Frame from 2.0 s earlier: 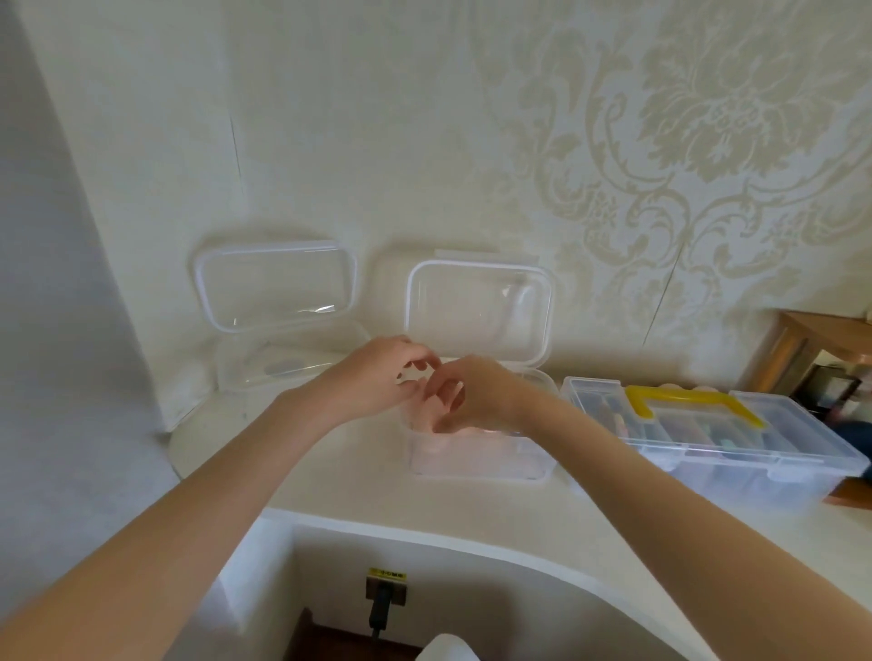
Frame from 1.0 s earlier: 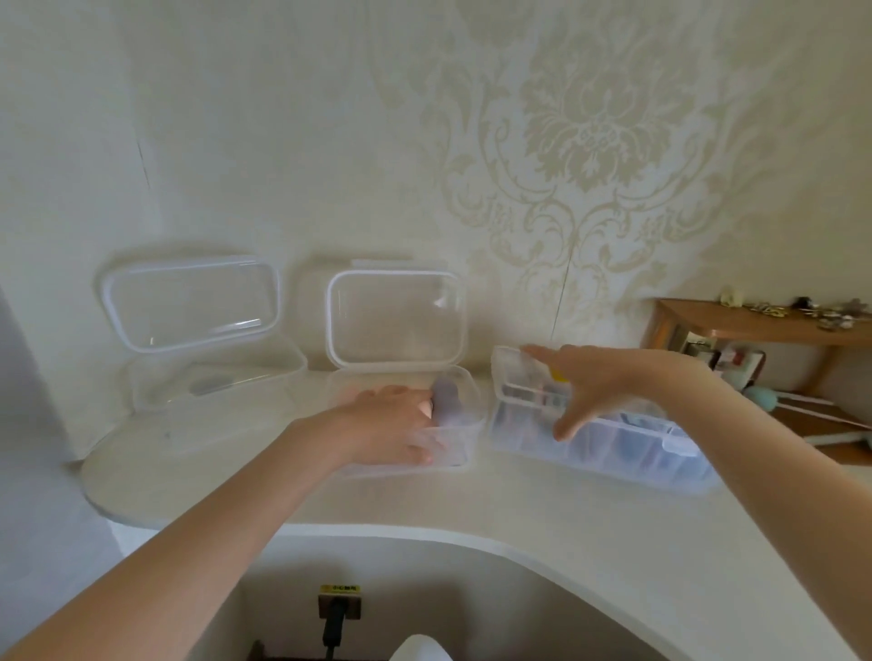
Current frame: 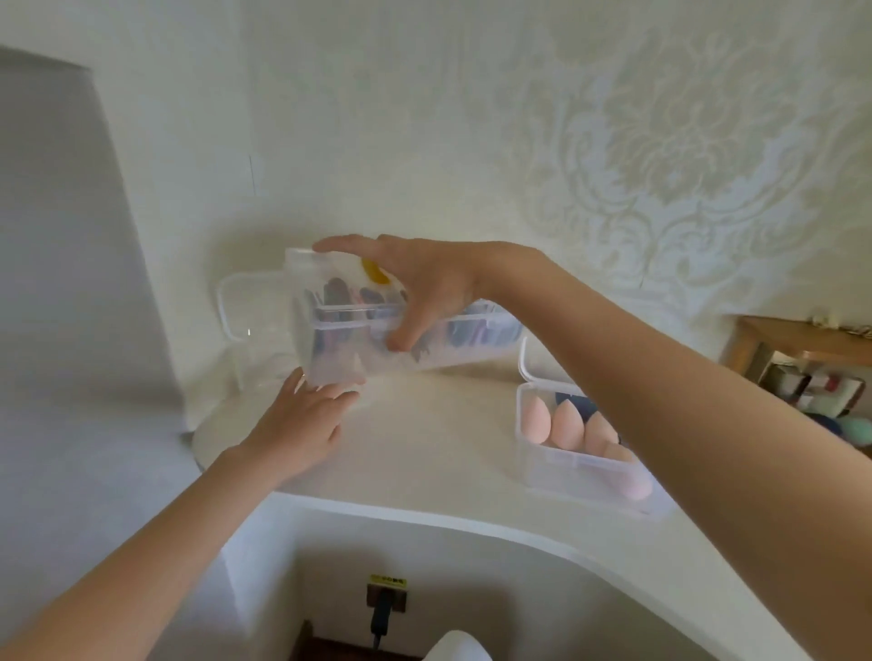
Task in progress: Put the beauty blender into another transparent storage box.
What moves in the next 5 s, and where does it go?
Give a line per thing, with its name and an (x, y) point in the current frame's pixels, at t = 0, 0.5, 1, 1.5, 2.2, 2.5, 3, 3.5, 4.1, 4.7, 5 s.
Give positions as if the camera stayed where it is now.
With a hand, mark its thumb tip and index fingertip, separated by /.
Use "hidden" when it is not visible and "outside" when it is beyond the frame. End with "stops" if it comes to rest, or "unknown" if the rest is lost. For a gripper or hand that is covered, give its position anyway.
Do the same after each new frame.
clear storage box with hinged lid: (586, 450) (586, 450) (586, 450) (641, 438) (618, 422) stops
clear organizer case with yellow handle: (406, 313) (433, 377) (479, 384) stops
pink makeup sponge: (629, 477) (629, 477) (629, 477) (629, 477) (629, 477) (629, 477) (605, 450) (601, 433) (590, 426) (600, 419) (600, 419)
pink makeup sponge: hidden hidden hidden hidden (709, 374) (677, 397) (658, 417) (645, 427) (627, 422) (636, 411) (636, 411)
pink makeup sponge: (727, 422) (727, 422) (727, 422) (727, 422) (727, 422) (727, 422) (727, 422) (727, 422) (727, 422) (727, 422) (713, 396)
left hand: (327, 435)/(352, 405) (312, 383)/(327, 399) (501, 366)/(515, 368) (604, 419)/(611, 411) (570, 390)/(579, 384) (588, 406)/(606, 413) (584, 438)/(583, 441) (576, 427)/(586, 427) (576, 412)/(569, 404) (578, 430)/(589, 405) (575, 435)/(587, 406)
right hand: (393, 343)/(322, 242) (425, 408)/(372, 331) (526, 358)/(517, 347) (685, 426)/(665, 402) (678, 376)/(695, 359) (637, 403)/(615, 396) (634, 444)/(607, 413) (628, 447)/(593, 428) (578, 424)/(591, 425) (675, 395)/(672, 395) (688, 395)/(681, 380)

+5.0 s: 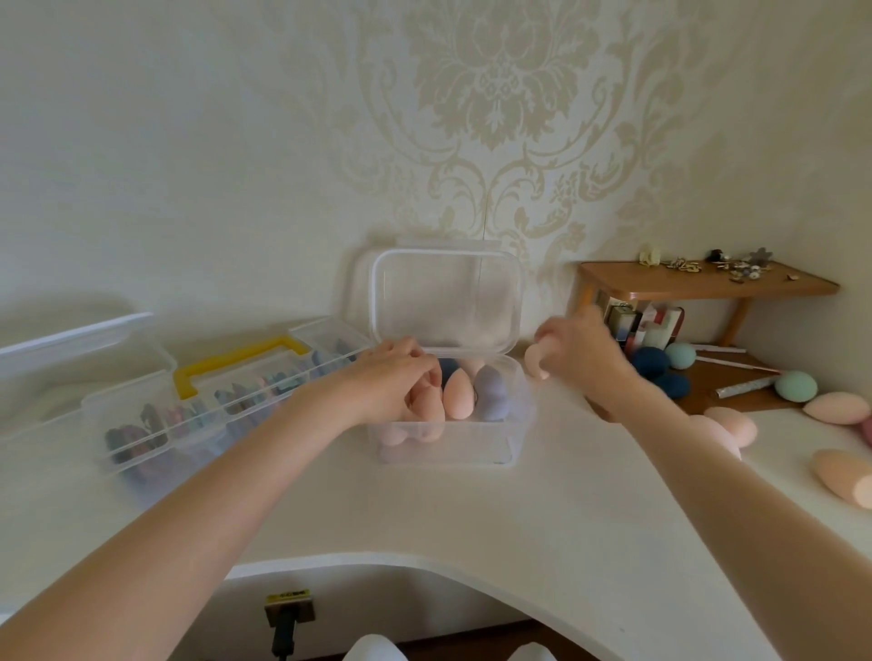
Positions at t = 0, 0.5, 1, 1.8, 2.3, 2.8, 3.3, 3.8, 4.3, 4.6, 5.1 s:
pink makeup sponge: (538, 361) (459, 425) (499, 397) stops
pink makeup sponge: (473, 365) (473, 365) (473, 365) (500, 369) (488, 406) (534, 406) stops
dark blue makeup sponge: (448, 368) (448, 368) (448, 368) (448, 368) (448, 368) (448, 368) (532, 310) (485, 354) (445, 391) (437, 413) (438, 418)
left hand: (428, 418)/(441, 383) (432, 413)/(438, 385) (460, 402)/(455, 369) (453, 392)/(446, 366) (451, 396)/(449, 363) (427, 415)/(429, 370) (468, 391)/(469, 367) (468, 382)/(462, 364) (430, 384)/(430, 385) (427, 371)/(431, 374) (440, 339)/(447, 339)
right hand: (538, 352)/(533, 337) (467, 416)/(462, 409) (521, 337)/(512, 333) (493, 355)/(473, 362) (471, 385)/(487, 371) (461, 379)/(439, 387) (518, 306)/(540, 296) (483, 354)/(484, 340) (452, 400)/(441, 391) (443, 414)/(449, 406) (495, 363)/(486, 356)

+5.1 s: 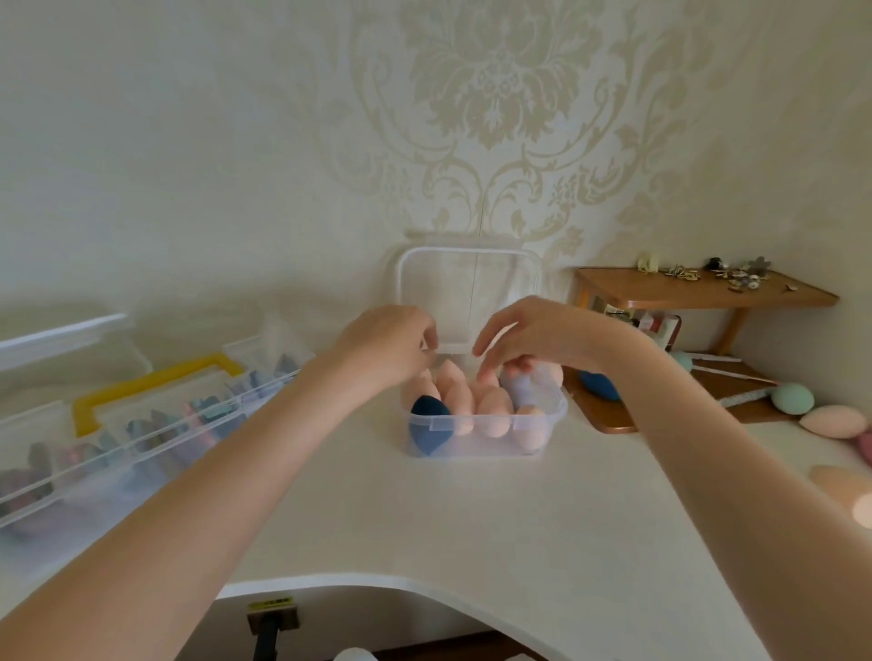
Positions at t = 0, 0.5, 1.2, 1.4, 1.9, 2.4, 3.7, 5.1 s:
pink makeup sponge: (549, 372) (549, 361) (473, 409) (472, 416) (463, 432) stops
blue makeup sponge: (598, 384) (598, 384) (598, 384) (598, 384) (598, 384) (606, 384) (505, 405) (488, 432)
dark blue makeup sponge: (667, 396) (667, 396) (667, 396) (667, 396) (667, 396) (667, 396) (667, 396) (615, 373)
left hand: (432, 346)/(439, 345) (465, 412)/(483, 404) (448, 393)/(449, 401) (455, 390)/(443, 401) (441, 390)/(443, 403) (486, 376)/(498, 378) (488, 391)/(481, 385) (518, 400)/(536, 418)
right hand: (489, 372)/(479, 365) (540, 371)/(542, 379) (479, 417)/(450, 412) (466, 415)/(470, 408) (457, 422)/(467, 414) (569, 351)/(567, 363) (485, 413)/(491, 387) (609, 383)/(610, 367)

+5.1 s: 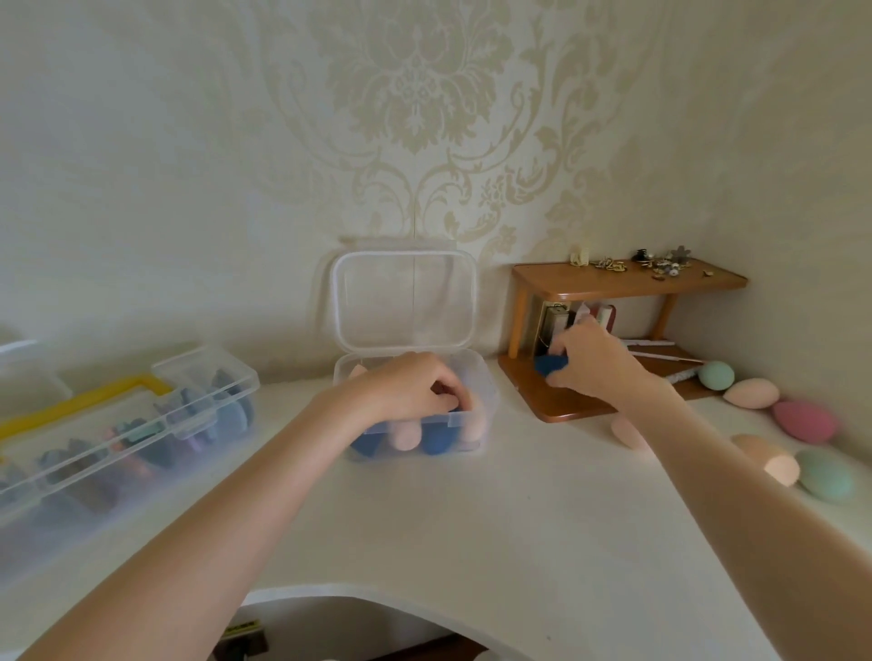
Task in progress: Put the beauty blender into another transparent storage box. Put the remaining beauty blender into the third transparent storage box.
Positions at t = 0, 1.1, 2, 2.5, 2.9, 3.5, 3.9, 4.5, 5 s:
clear storage box with hinged lid: (413, 398) (413, 398) (408, 389) (409, 408) (405, 400) (148, 369) (56, 384) (136, 349) (130, 368)
clear storage box with hinged lid: (25, 379) (25, 379) (25, 379) (25, 379) (25, 379) (25, 379) outside outside (54, 56)
dark blue makeup sponge: (550, 364) (461, 424) (239, 361) stops
left hand: (456, 397)/(475, 413) (440, 402)/(458, 402) (328, 295)/(340, 262) (391, 436)/(384, 385) (379, 418)/(368, 394) (105, 400)/(71, 373) outside outside outside
right hand: (547, 374)/(548, 358) (469, 409)/(473, 405) (474, 282)/(443, 258) (447, 426)/(438, 378) (455, 412)/(439, 380) (227, 367)/(220, 324) outside outside (273, 230)/(241, 188)

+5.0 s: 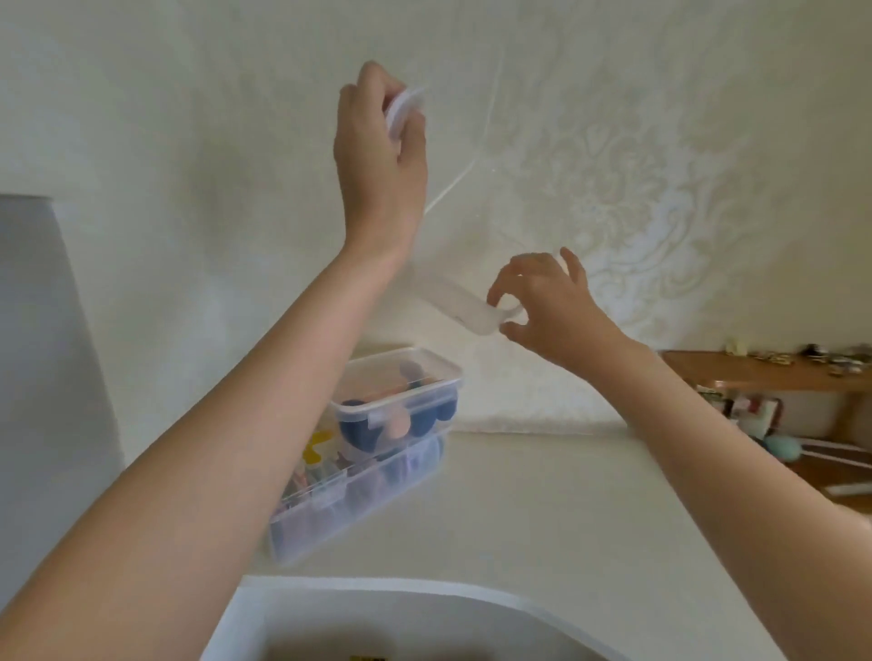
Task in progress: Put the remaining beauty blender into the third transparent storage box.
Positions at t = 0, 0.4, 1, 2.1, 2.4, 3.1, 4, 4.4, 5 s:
clear storage box with hinged lid: (450, 245) (635, 459) (663, 493) (698, 515) (722, 530) (794, 551) stops
pale pink makeup sponge: (824, 536) (824, 536) (824, 536) (857, 507) (720, 491) (679, 506) (754, 516) (759, 510) (849, 552)
peach makeup sponge: (858, 525) (858, 525) (858, 525) (858, 525) (858, 525) (858, 525) (827, 454) (762, 524) (780, 535)
left hand: (410, 113)/(415, 116) (598, 347)/(602, 343) (608, 435)/(572, 381) (628, 450)/(651, 413) (652, 459)/(664, 420) (676, 503)/(681, 478) (716, 496)/(713, 486) (709, 492)/(720, 483) (767, 505)/(764, 486)
right hand: (505, 321)/(486, 295) (660, 536)/(636, 529) (602, 537)/(587, 533) (845, 478)/(850, 463) (708, 489)/(688, 482) (675, 494)/(668, 498) (821, 462)/(811, 428) (764, 534)/(747, 500) outside

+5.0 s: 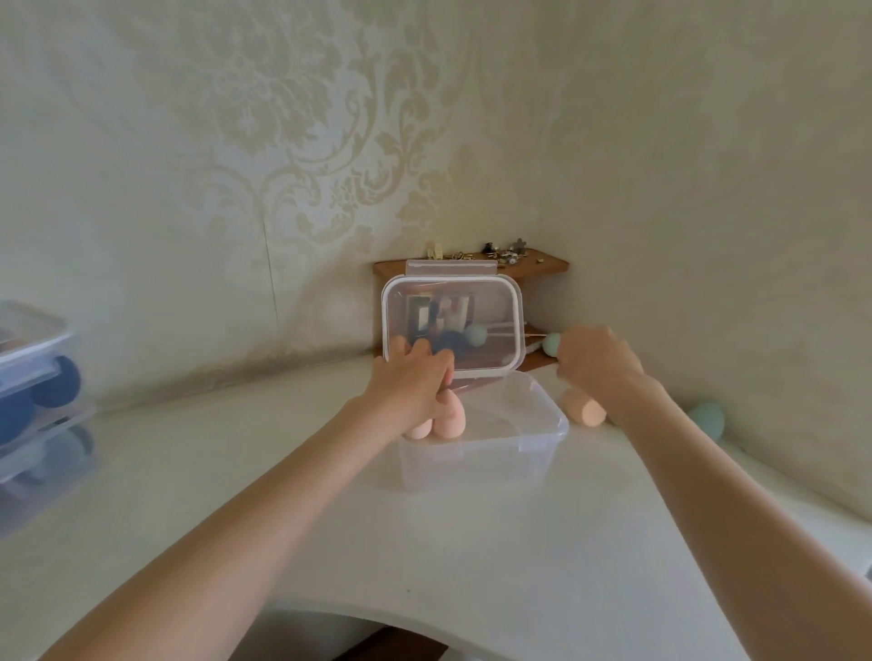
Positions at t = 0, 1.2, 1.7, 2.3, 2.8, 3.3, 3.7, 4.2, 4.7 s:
peach makeup sponge: (448, 416) (461, 431) stops
orange flat-ended makeup sponge: (583, 408) (482, 413) (488, 411) (489, 413) stops
mint green makeup sponge: (621, 410) (621, 410) (606, 409) (588, 408) (518, 401) (517, 411) stops
green teardrop makeup sponge: (706, 421) (706, 421) (706, 421) (706, 421) (706, 421) (706, 421) (646, 386) (569, 341) (490, 383)
left hand: (446, 390)/(445, 374) (463, 389)/(467, 360) (492, 402)/(494, 371) (493, 405)/(494, 378) (489, 409)/(490, 362) (485, 404)/(497, 384) (477, 396)/(514, 400) (478, 396)/(515, 398) (480, 424)/(493, 418)
right hand: (573, 362)/(567, 351) (488, 416)/(491, 403) (608, 385)/(594, 367) (574, 402)/(594, 394) (508, 403)/(499, 388) (509, 387)/(500, 379) (633, 364)/(639, 355) (574, 357)/(585, 352) (483, 381)/(480, 376)

